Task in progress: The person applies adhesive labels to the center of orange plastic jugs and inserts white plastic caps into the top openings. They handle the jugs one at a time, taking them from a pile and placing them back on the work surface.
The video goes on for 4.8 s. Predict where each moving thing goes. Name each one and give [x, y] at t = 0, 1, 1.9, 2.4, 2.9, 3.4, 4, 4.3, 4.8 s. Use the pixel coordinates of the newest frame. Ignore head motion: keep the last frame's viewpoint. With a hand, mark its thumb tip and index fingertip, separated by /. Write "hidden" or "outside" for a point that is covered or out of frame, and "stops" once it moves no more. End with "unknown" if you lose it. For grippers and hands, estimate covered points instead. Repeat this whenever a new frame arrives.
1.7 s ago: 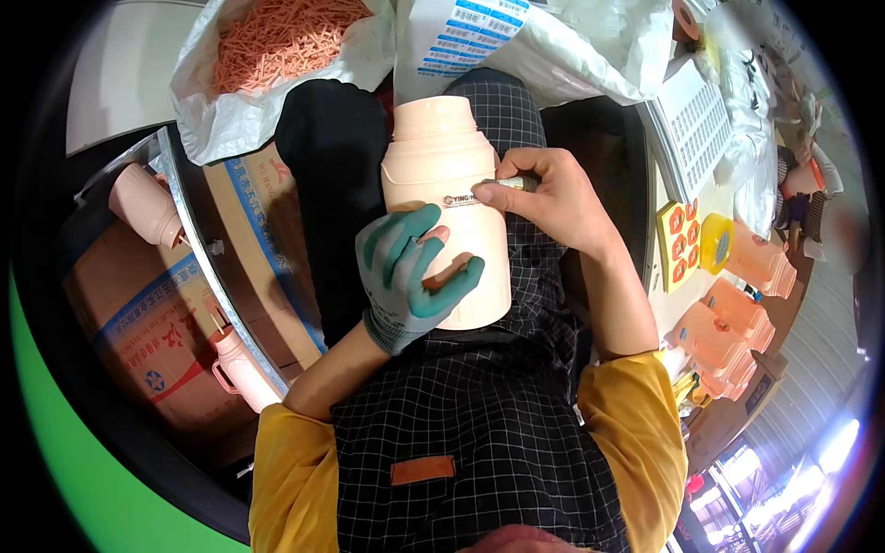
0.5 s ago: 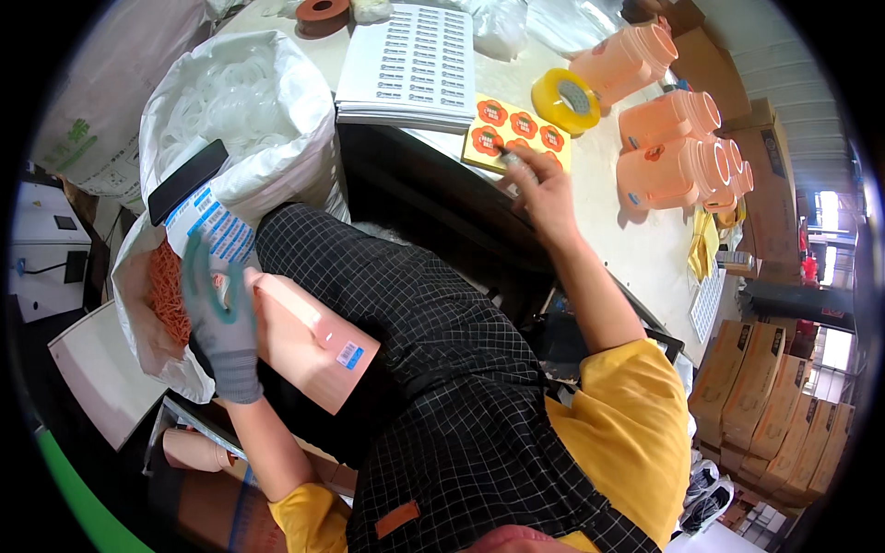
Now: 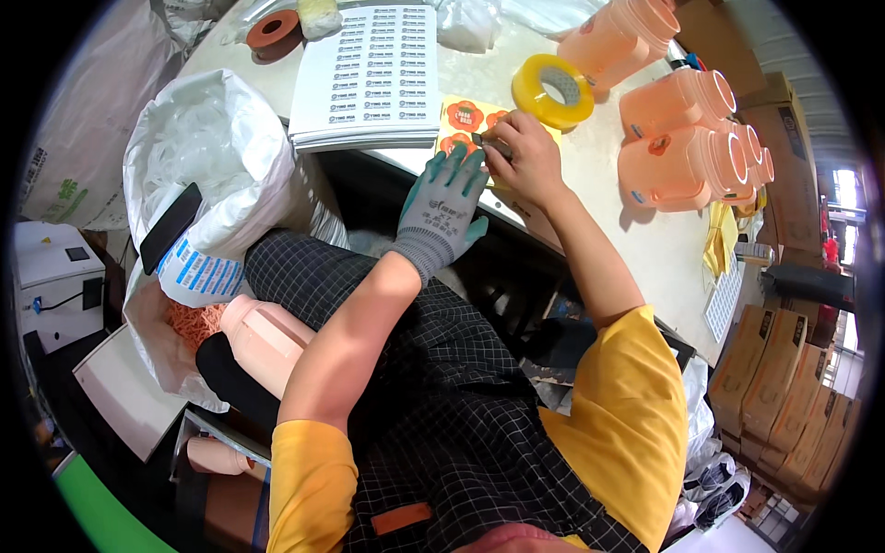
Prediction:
peach plastic jug: [268, 343] [268, 343] [271, 387] [245, 414] [262, 383] [615, 401] [734, 219] [710, 249] [710, 249]
small taped blade tool: [489, 145] [531, 97] [319, 327] [327, 349] [311, 363] hidden hidden hidden hidden
orange flower sticker: [465, 116] [511, 60] [265, 356] [283, 382] [279, 382] [556, 206] hidden hidden hidden
left hand: [483, 221]/[479, 168] [480, 218]/[469, 165] [335, 402]/[312, 380] [343, 399]/[301, 394] [331, 399]/[298, 384] [414, 388]/[377, 363] [396, 367]/[361, 337] [261, 421]/[236, 435] [242, 442]/[245, 459]
right hand: [489, 149]/[487, 137] [528, 96]/[518, 76] [318, 350]/[288, 345] [325, 366]/[296, 375] [314, 368]/[281, 354] [610, 262]/[632, 255] [631, 145]/[654, 144] [620, 132]/[643, 123] [361, 233]/[314, 210]

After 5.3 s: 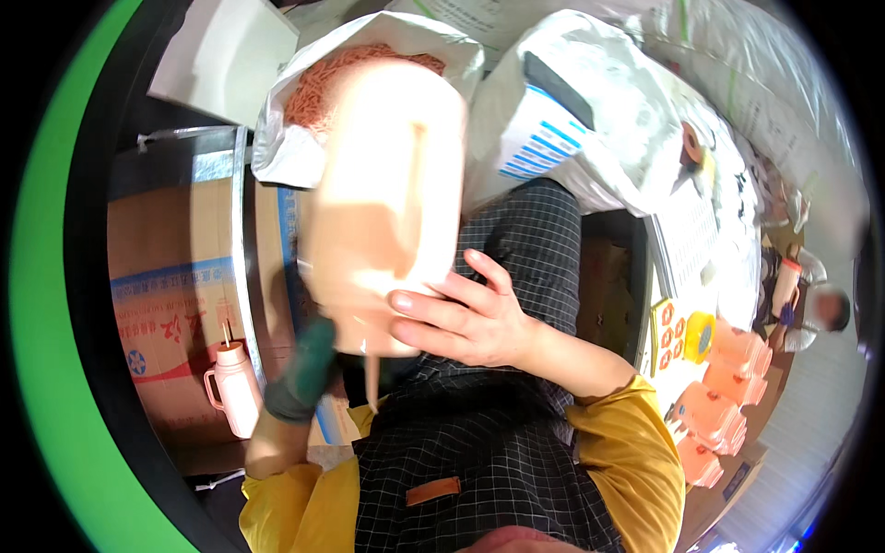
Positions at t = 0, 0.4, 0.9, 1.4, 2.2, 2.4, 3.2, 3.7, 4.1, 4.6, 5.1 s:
peach plastic jug: [384, 207] [482, 307] [481, 266] [483, 165] [514, 268] [513, 267] [513, 266] [540, 315] [513, 305] [505, 309] [503, 267]
blue and white barcode label: hidden hidden hidden hidden hidden hidden hidden hidden hidden [542, 130] [461, 233]
left hand: [319, 306]/[353, 283] [485, 333]/[466, 297] [465, 308]/[440, 246] [485, 241]/[449, 168] [505, 301]/[493, 269] [507, 306]/[499, 267] [485, 258]/[485, 245] [559, 260]/[581, 243] [547, 129]/[546, 113] [546, 131]/[544, 120] [445, 238]/[442, 231]
right hand: [417, 326]/[391, 320] [440, 329]/[477, 260] [434, 311]/[463, 241] [608, 111]/[621, 110] [512, 316]/[527, 275] [508, 329]/[520, 287] [501, 313]/[526, 291] [569, 354]/[576, 315] [549, 376]/[570, 314] [545, 384]/[563, 318] [524, 360]/[568, 299]

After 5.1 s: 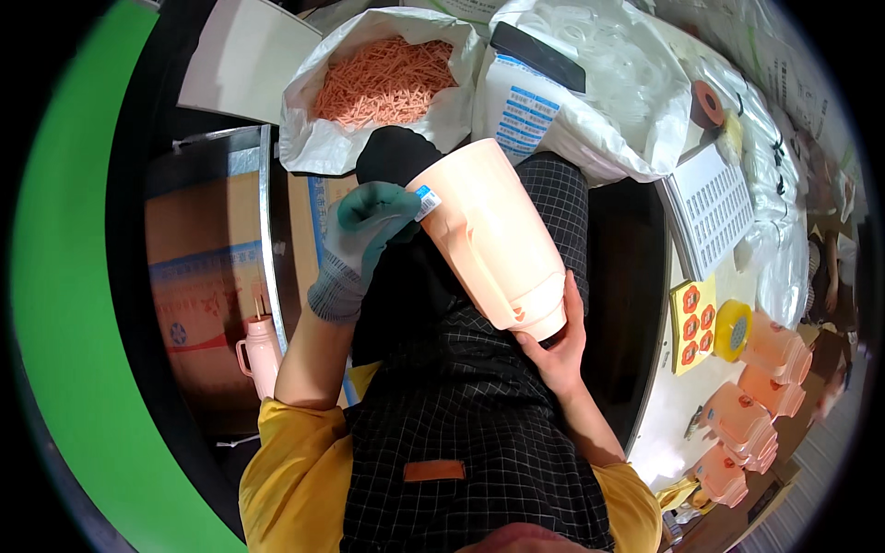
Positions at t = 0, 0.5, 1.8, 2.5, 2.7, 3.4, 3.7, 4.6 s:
peach plastic jug: [492, 238] [486, 247] [472, 243] [490, 237] [490, 237] [490, 237] [490, 237] [488, 250]
small taped blade tool: [694, 420] [694, 420] [705, 415] [743, 194] [740, 192] [738, 182] [740, 194] [533, 243]
clear logo label: hidden hidden hidden hidden hidden [724, 170] [732, 173] [502, 236]
left hand: [407, 208]/[409, 202] [414, 216]/[405, 214] [461, 232]/[462, 191] [649, 254]/[684, 224] [648, 256]/[683, 226] [652, 257]/[686, 227] [646, 275]/[664, 232] [492, 304]/[491, 277]
right hand: [515, 335]/[566, 270] [508, 342]/[560, 281] [689, 413]/[701, 412] [723, 195]/[734, 197] [725, 195]/[733, 194] [731, 185]/[734, 179] [724, 193]/[731, 175] [519, 261]/[513, 231]

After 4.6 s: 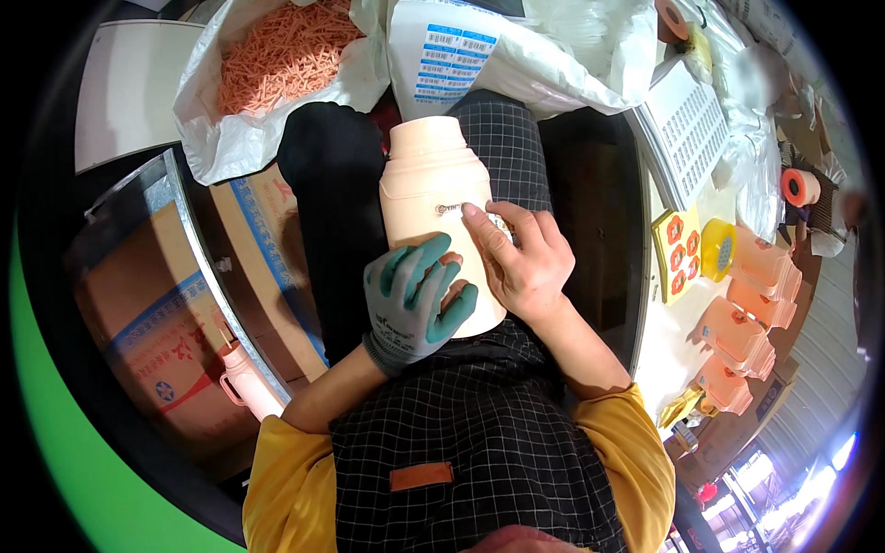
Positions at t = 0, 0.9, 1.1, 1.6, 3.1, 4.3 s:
peach plastic jug: [440, 224] [447, 224] [441, 237] [445, 235] [467, 240] [519, 271]
small taped blade tool: [495, 223] [480, 216] [464, 255] [668, 248] [543, 232] [553, 203]
orange flower sticker: [675, 229] [675, 229] [675, 229] [675, 229] [502, 267] [436, 233]
blue and white barcode label: hidden hidden hidden [474, 283] hidden [517, 319]
left hand: [459, 284]/[452, 261] [459, 270]/[449, 234] [352, 159]/[327, 113] [461, 103]/[460, 68] [444, 322]/[404, 253] [436, 331]/[436, 295]
right hand: [480, 231]/[466, 204] [476, 230]/[478, 197] [451, 258]/[463, 223] [676, 257]/[670, 255] [524, 253]/[549, 230] [535, 197]/[550, 187]

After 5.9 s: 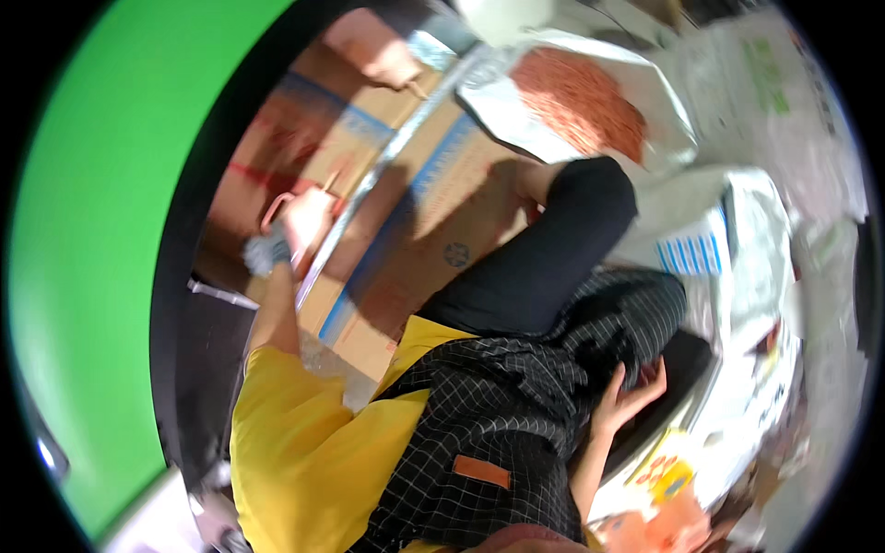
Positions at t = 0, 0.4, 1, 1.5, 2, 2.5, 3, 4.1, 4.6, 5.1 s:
peach plastic jug: [304, 221] [294, 210] [637, 343] [587, 288] [631, 194] [610, 298] [631, 300] [621, 289] [612, 286] [597, 346]
white plastic ring cap: hidden hidden hidden hidden hidden hidden [740, 222] [625, 294] [616, 298] hidden
left hand: [283, 220]/[262, 229] [273, 200]/[273, 197] [619, 281]/[644, 245] [559, 316]/[568, 293] [629, 235]/[654, 151] [597, 334]/[635, 266] [612, 335]/[661, 279] [614, 318]/[623, 283] [615, 277]/[625, 265] [596, 387]/[619, 373]
right hand: [622, 364]/[659, 357] [600, 335]/[638, 317] [598, 357]/[658, 343] [552, 311]/[619, 278] [607, 209]/[666, 181] [683, 293]/[691, 272] [734, 226]/[734, 222] [601, 337]/[629, 314] [595, 328]/[621, 317] [615, 405]/[631, 382]

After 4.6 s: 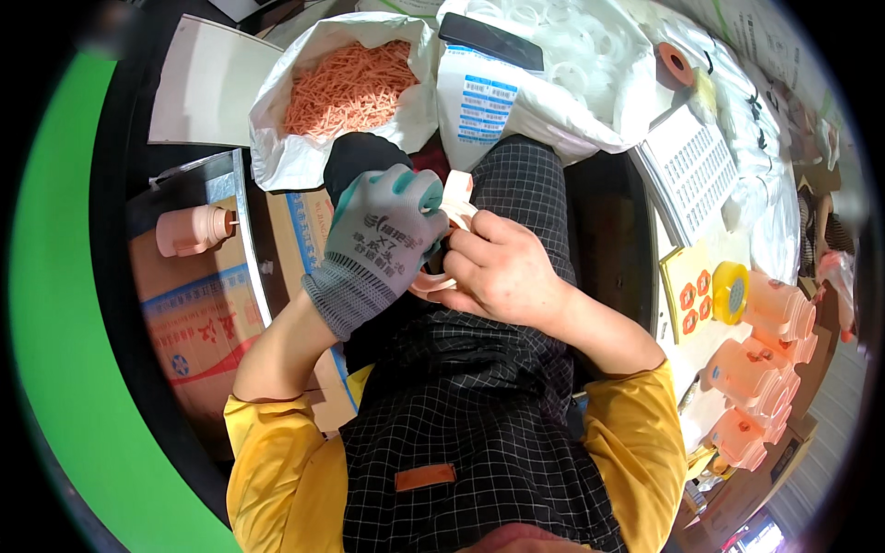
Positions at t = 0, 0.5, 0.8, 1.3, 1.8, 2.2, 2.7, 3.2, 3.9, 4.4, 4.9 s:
peach plastic jug: [440, 238] [497, 289] [476, 263] [481, 262] [470, 236] [463, 243] [472, 280] [457, 246] [456, 237] stops
small taped blade tool: [690, 396] [690, 396] [690, 396] [690, 396] [690, 396] [690, 396] [690, 396] [699, 388] [726, 179] [715, 148] [723, 164]
blue and white barcode label: hidden hidden hidden [466, 83] [406, 195] [402, 206] hidden hidden hidden hidden hidden
left hand: [424, 234]/[420, 216] [510, 336]/[520, 307] [454, 93]/[422, 59] [469, 94]/[466, 76] [384, 197]/[387, 191] [395, 213]/[387, 205] [401, 294]/[401, 283] [473, 285]/[475, 245] [635, 224]/[668, 183] [635, 228]/[668, 187] [639, 236]/[650, 190]
right hand: [445, 293]/[455, 266] [565, 326]/[583, 280] [530, 338]/[549, 267] [524, 339]/[558, 261] [498, 327]/[546, 257] [492, 334]/[539, 267] [515, 217]/[525, 180] [692, 377]/[706, 371] [707, 173]/[700, 171] [704, 149]/[708, 153] [707, 159]/[710, 143]

